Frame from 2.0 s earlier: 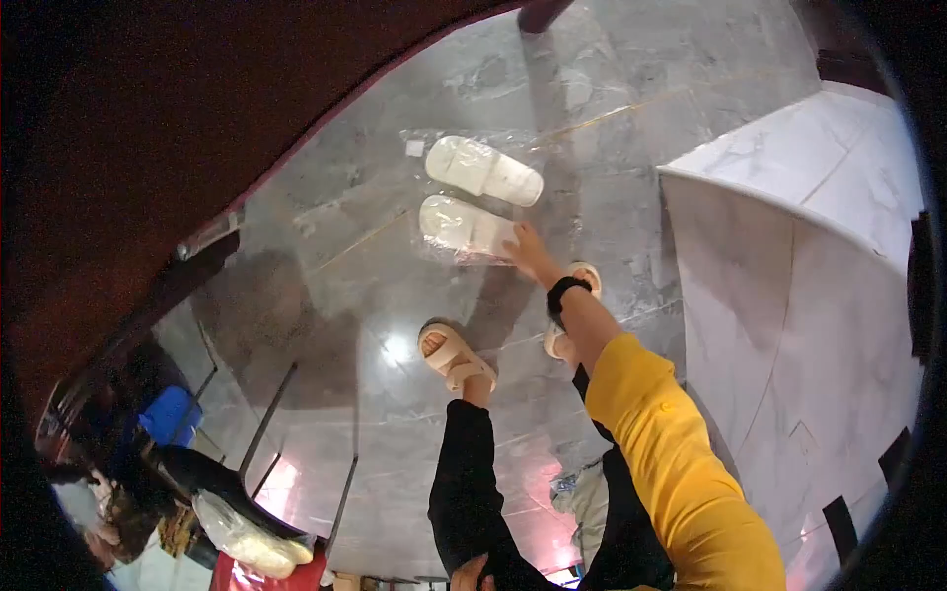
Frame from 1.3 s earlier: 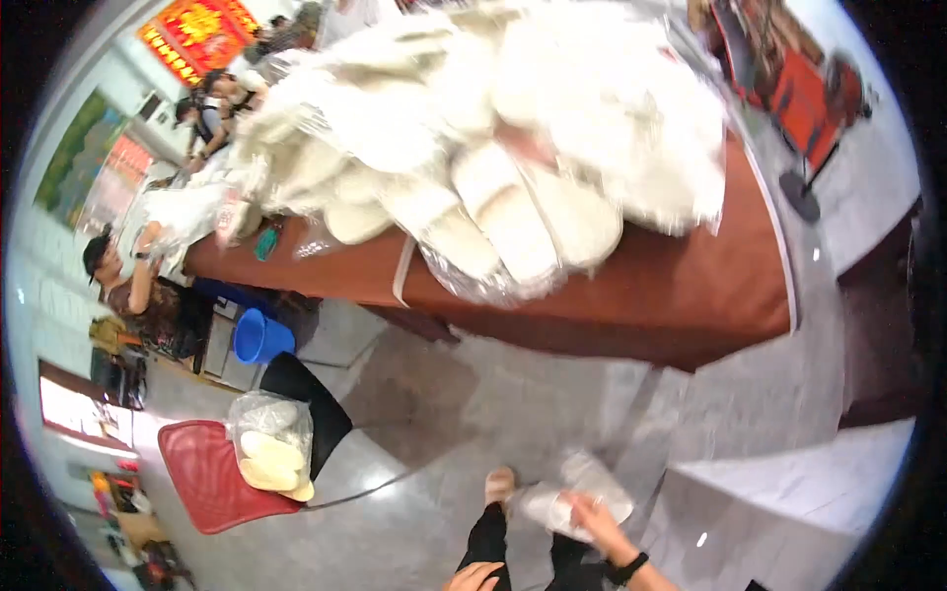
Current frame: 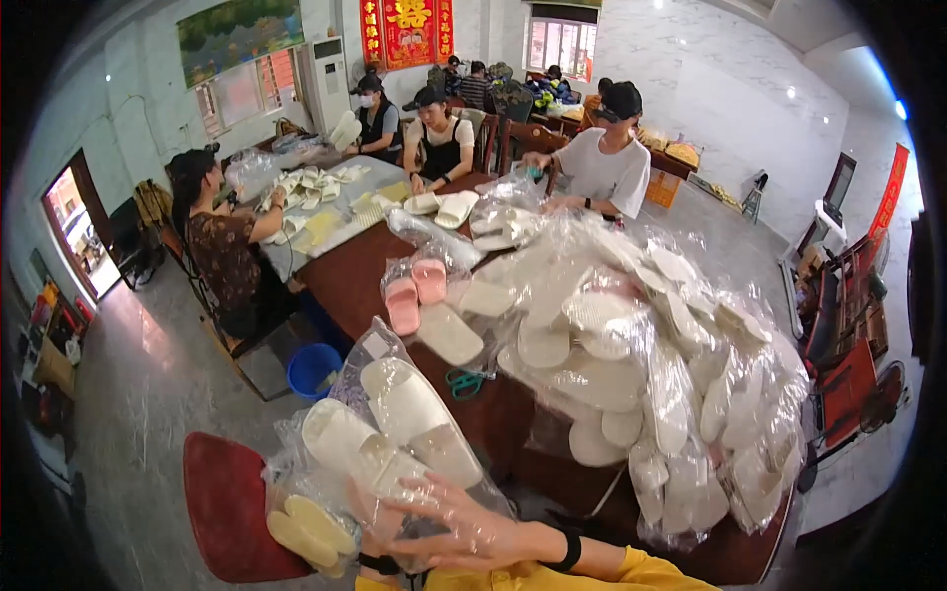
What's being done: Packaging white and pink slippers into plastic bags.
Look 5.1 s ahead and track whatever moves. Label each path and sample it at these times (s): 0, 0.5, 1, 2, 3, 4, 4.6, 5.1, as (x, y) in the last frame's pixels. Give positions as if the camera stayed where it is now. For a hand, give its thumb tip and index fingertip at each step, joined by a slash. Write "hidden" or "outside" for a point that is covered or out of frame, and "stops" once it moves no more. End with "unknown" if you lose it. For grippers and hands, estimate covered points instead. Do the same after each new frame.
white slipper: (363, 455) (399, 301) (391, 244) (363, 269) (345, 254) stops
white slipper: (419, 421) (442, 322) (384, 215) (391, 227) (357, 162) (357, 162) hidden hidden
clear plastic bags: (392, 421) (405, 335) (400, 289) (402, 265) (495, 153) (387, 176) (399, 209) (370, 229)
pink slipper: (402, 304) (402, 304) (402, 304) (402, 304) (402, 304) (367, 221) (367, 243) (367, 243)
pink slipper: (429, 279) (429, 279) (429, 279) (429, 279) (429, 279) (382, 198) (386, 213) (386, 213)
left hand: (416, 483)/(425, 469) (410, 341)/(408, 340) (392, 258)/(407, 266) (368, 312)/(353, 299) (398, 288)/(398, 287) (351, 184)/(350, 188) (342, 239)/(359, 235) (304, 234)/(316, 234)
right hand: (428, 563)/(391, 546) (533, 381)/(523, 364) (466, 289)/(469, 289) (426, 289)/(430, 264) (449, 199)/(465, 162) (389, 203)/(413, 190) (353, 242)/(360, 223) (341, 275)/(339, 257)

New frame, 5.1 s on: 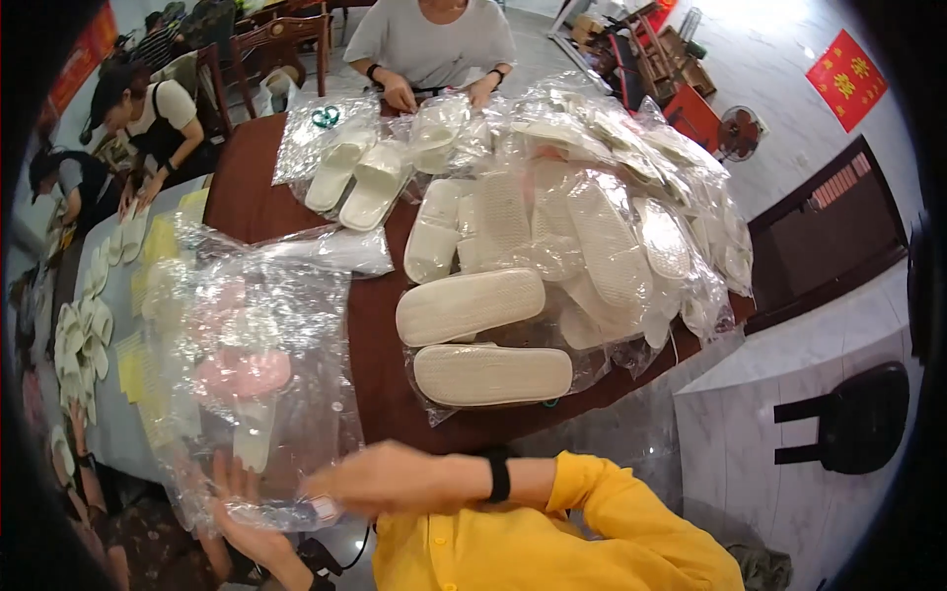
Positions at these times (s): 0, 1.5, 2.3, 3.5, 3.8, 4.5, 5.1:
clear plastic bags: (254, 377) (238, 448) (323, 346) (184, 466) (185, 462) (211, 359) (210, 314)
white slipper: (493, 374) (289, 470) hidden (348, 441) stops
left hand: (213, 498)/(206, 464) (213, 517)/(196, 472) (213, 430)/(237, 394) (173, 573)/(163, 537) (184, 572)/(171, 536) (208, 471)/(205, 429) (241, 421)/(249, 363)
right hand: (349, 489)/(315, 481) (353, 433)/(271, 414) (321, 486)/(291, 463) (393, 280)/(394, 250) (261, 194)/(247, 177) (244, 474)/(173, 401) (399, 401)/(384, 375)

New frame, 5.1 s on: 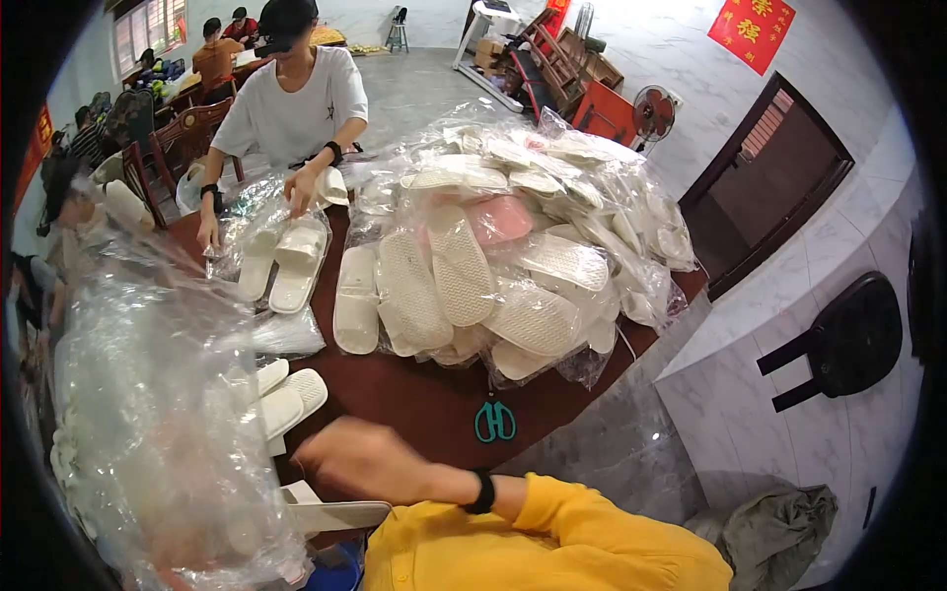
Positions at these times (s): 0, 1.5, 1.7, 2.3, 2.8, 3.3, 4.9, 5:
clear plastic bags: (163, 421) (153, 508) (162, 502) (207, 429) (163, 401) (124, 465) (162, 491) (168, 481)
left hand: (207, 506)/(205, 457) outside outside/(183, 585) (200, 568)/(207, 538) (181, 489)/(186, 467) (176, 580)/(159, 574) outside/(186, 580) outside/(190, 574)
right hand: (340, 470)/(320, 449) (193, 292)/(183, 281) (158, 347)/(145, 299) (234, 583)/(203, 572) (469, 367)/(472, 348) (551, 287)/(552, 284) (229, 139)/(222, 92) (248, 118)/(248, 56)

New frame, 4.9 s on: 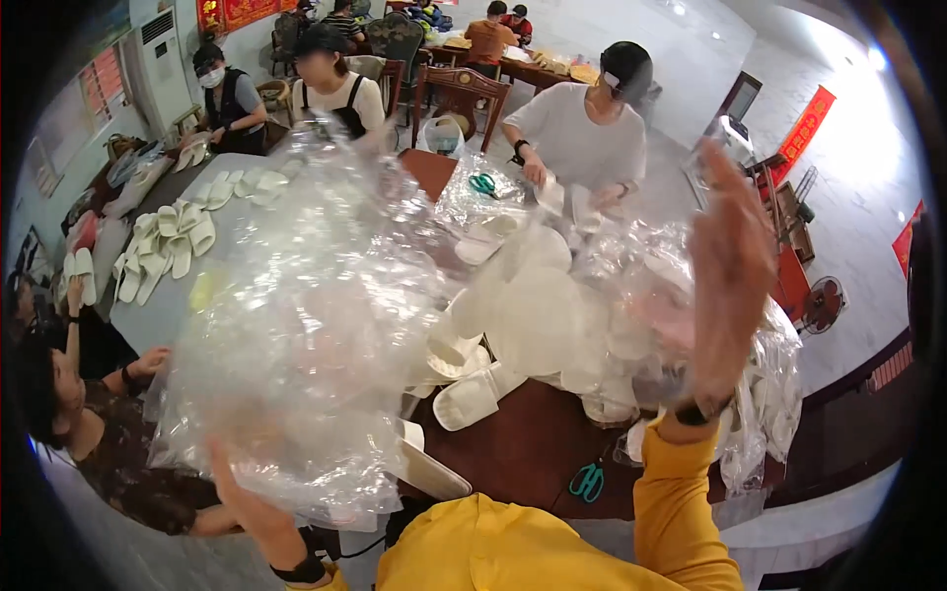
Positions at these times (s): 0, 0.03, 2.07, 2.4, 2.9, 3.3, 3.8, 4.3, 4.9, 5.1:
clear plastic bags: (296, 340) (313, 338) (554, 396) (630, 442) outside (655, 563) (612, 548) (595, 538) (601, 533) (628, 511)
teal-handled scissors: (589, 480) (589, 480) (589, 480) (589, 480) (589, 480) (589, 480) (589, 480) (563, 475) (539, 447) (530, 437)
left hand: (219, 443)/(234, 417) (229, 441)/(245, 417) (487, 509)/(523, 471) (517, 503)/(535, 466) (583, 557)/(607, 549) (604, 541)/(609, 533) (564, 517)/(566, 514) (567, 464)/(587, 458) (557, 446)/(568, 438) (574, 459)/(582, 468)
right hand: (709, 196)/(699, 152) (734, 202)/(730, 154) (598, 449)/(603, 435) (641, 496)/(644, 484) outside (702, 564)/(704, 558) (646, 539)/(646, 530) (639, 530)/(638, 520) (654, 549)/(652, 538) (696, 533)/(693, 527)

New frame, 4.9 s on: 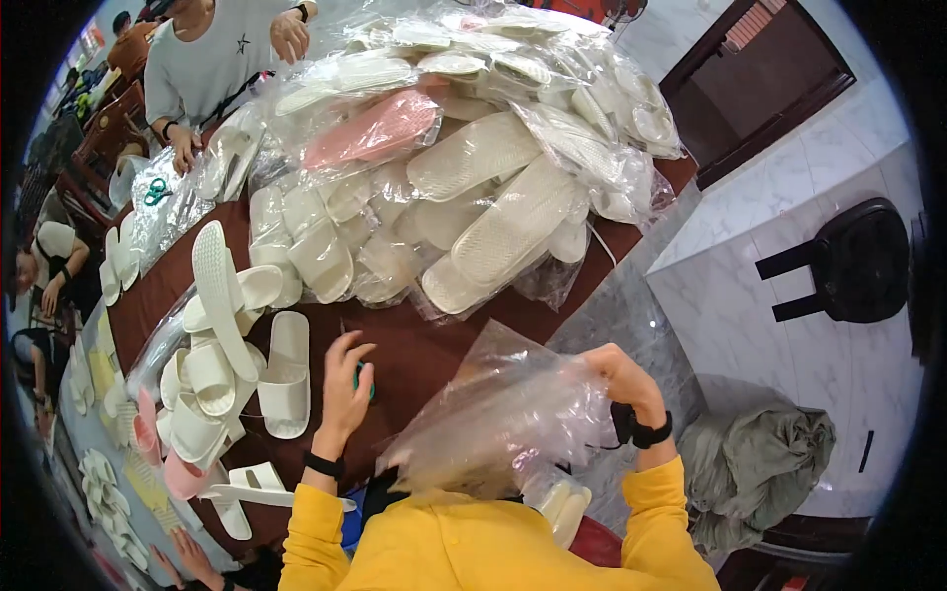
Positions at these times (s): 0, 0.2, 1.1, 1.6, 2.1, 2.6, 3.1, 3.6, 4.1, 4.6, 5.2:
clear plastic bags: (496, 414) (493, 380) (505, 396) (480, 401) (472, 393) (473, 398) (454, 381) (444, 386) (451, 381) (464, 359) (458, 363)
left hand: (366, 369)/(371, 349) (381, 379)/(409, 369) (433, 431)/(453, 398) (446, 359)/(409, 338) (434, 345)/(427, 335) (436, 349)/(423, 333) (404, 336)/(397, 330) (399, 310)/(394, 302) (408, 318)/(397, 300) (370, 371)/(362, 340) (274, 502)/(232, 478)
right hand: (577, 383)/(562, 374) (609, 345)/(600, 337) (544, 415)/(545, 413) (534, 405)/(536, 400) (530, 395)/(536, 387) (496, 262)/(536, 234) (520, 195)/(545, 191) (486, 317)/(476, 289) (451, 325)/(460, 287) (460, 315)/(475, 279) (420, 388)/(408, 336)

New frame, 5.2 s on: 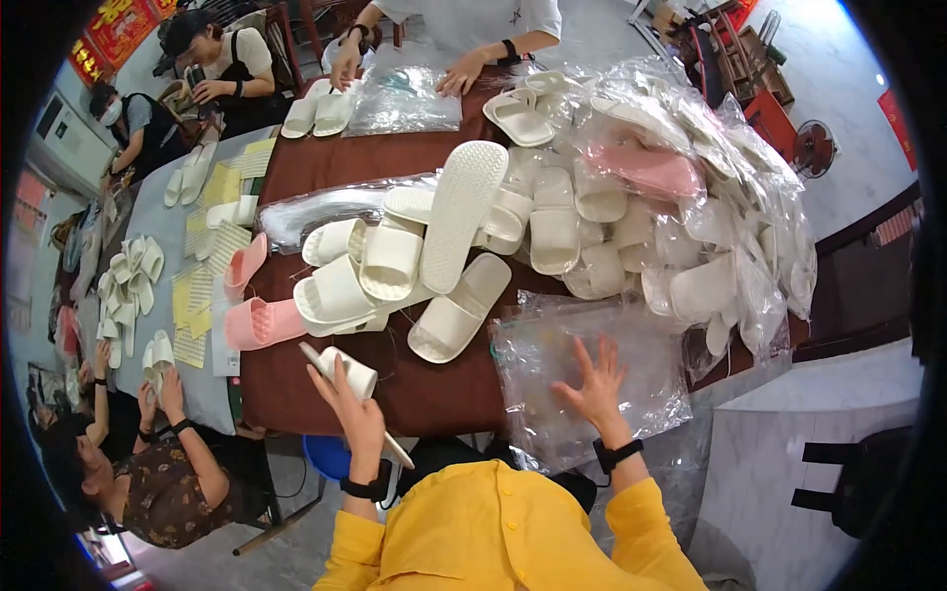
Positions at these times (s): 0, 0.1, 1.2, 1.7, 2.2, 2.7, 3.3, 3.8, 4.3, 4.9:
white slipper: (352, 396) (344, 400) (277, 335) stops
white slipper: (460, 307) (460, 307) (460, 307) (433, 302) (332, 280) (383, 315) (511, 317) (512, 314) (455, 330) (417, 348)
white slipper: (392, 256) (392, 256) (392, 256) (392, 256) (392, 256) (392, 256) (452, 358) (502, 364) (493, 359) (475, 347)
white slipper: (462, 216) (462, 216) (462, 216) (442, 216) (424, 237) stops
left hand: (360, 403)/(340, 357) (337, 404)/(316, 358) (440, 348)/(447, 315) (427, 354)/(407, 308) (289, 341)/(295, 304) (361, 387)/(354, 330) (465, 363)/(455, 330) (520, 347)/(519, 329) (459, 355)/(465, 338) (460, 365)/(447, 339)

